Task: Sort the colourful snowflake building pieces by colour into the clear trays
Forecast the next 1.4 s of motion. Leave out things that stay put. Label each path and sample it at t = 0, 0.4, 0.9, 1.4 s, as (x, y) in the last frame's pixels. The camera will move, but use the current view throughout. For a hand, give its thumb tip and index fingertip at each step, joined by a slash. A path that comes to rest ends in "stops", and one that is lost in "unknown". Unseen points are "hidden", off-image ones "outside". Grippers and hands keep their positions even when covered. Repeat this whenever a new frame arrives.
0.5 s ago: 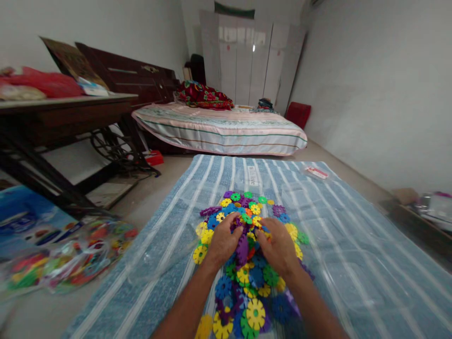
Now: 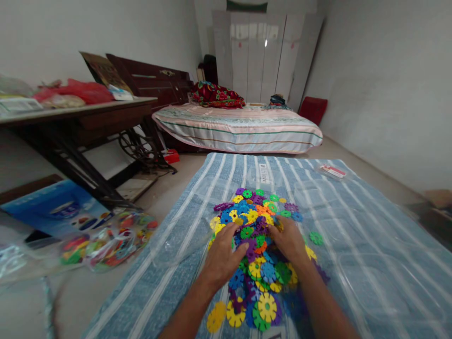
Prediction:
left hand: (243, 242)/(240, 225) (238, 300)/(229, 254) (256, 298)/(254, 258) (249, 253)/(238, 234)
right hand: (270, 224)/(274, 217) (289, 255)/(289, 233) (287, 273)/(284, 246) (274, 235)/(273, 218)

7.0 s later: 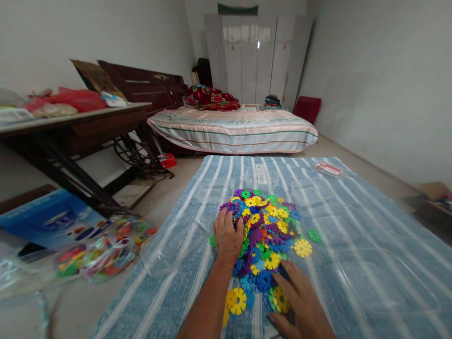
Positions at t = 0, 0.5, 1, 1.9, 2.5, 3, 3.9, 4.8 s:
blue snowflake piece: hidden hidden (296, 275) (299, 273) (327, 260) (359, 286) stops
left hand: (240, 220)/(233, 212) (242, 222)/(234, 217) (246, 220)/(241, 217) (245, 219)/(243, 220) stops
right hand: (274, 310)/(274, 277) (282, 291)/(278, 269) (299, 293)/(295, 268) (306, 285)/(298, 267) (332, 270)/(325, 253) (315, 278)/(301, 261) (321, 272)/(317, 257) (293, 273)/(287, 256)

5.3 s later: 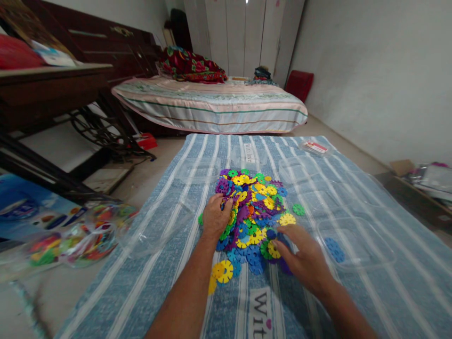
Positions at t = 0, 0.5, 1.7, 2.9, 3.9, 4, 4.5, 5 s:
blue snowflake piece: (281, 239) (323, 236) (332, 245) stops
yellow snowflake piece: (287, 219) (287, 219) (283, 227) (325, 197) stops
yellow snowflake piece: hidden hidden hidden (280, 231) (314, 195) stops
green snowflake piece: (298, 209) (298, 209) (298, 209) (298, 209) (296, 208) (287, 213) stops
right hand: (280, 241)/(278, 232) (323, 234)/(326, 230) (284, 231)/(281, 219) (283, 235)/(279, 231) (301, 209)/(297, 204) (297, 213)/(290, 210) (292, 212)/(287, 212) (294, 215)/(287, 212)

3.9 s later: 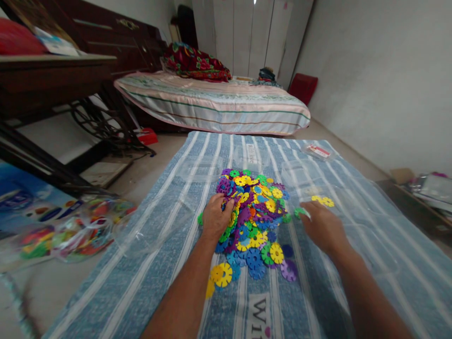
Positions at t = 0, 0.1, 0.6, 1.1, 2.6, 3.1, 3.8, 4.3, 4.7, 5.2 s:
green snowflake piece: (299, 212) (289, 216) (285, 216) (286, 217) (294, 179) stops
yellow snowflake piece: hidden hidden hidden hidden (275, 196) (309, 192) (322, 200) stops
green snowflake piece: hidden hidden hidden hidden hidden hidden (277, 202) (279, 203) (286, 191) (280, 203)
right hand: (303, 213)/(299, 208) (299, 217)/(291, 213) (294, 216)/(288, 215) (296, 218)/(288, 216) (277, 200)/(274, 197) (303, 193)/(305, 186) (279, 206)/(278, 204) (279, 206)/(278, 205) (289, 195)/(287, 198) (284, 205)/(280, 203)

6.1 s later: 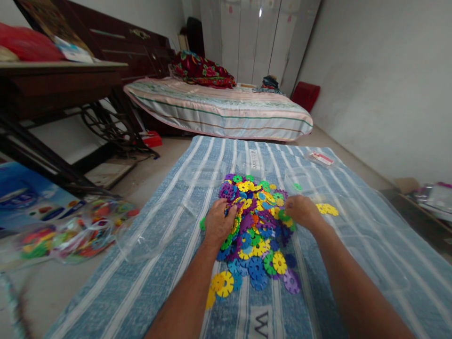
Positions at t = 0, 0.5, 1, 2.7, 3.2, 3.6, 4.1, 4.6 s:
green snowflake piece: (284, 214) (284, 211) (298, 185) hidden hidden hidden hidden hidden
purple snowflake piece: hidden hidden hidden (393, 198) (374, 221) stops
right hand: (292, 210)/(286, 212) (292, 208)/(289, 211) (297, 190)/(298, 187) (387, 194)/(380, 197) unknown

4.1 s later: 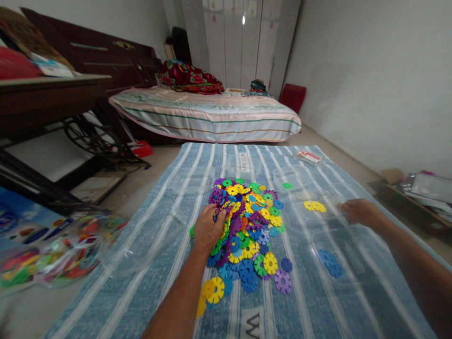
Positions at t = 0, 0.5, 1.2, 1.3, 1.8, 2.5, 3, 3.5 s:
clear plastic tray: (350, 255) (350, 255) (350, 255) (350, 255) (348, 257) (337, 256) stops
right hand: (339, 205)/(345, 216) (339, 205)/(345, 208) (328, 236)/(311, 218) (327, 236)/(310, 219) (324, 237)/(317, 235) (319, 236)/(314, 236) (312, 206)/(303, 198) (288, 186)/(295, 195)

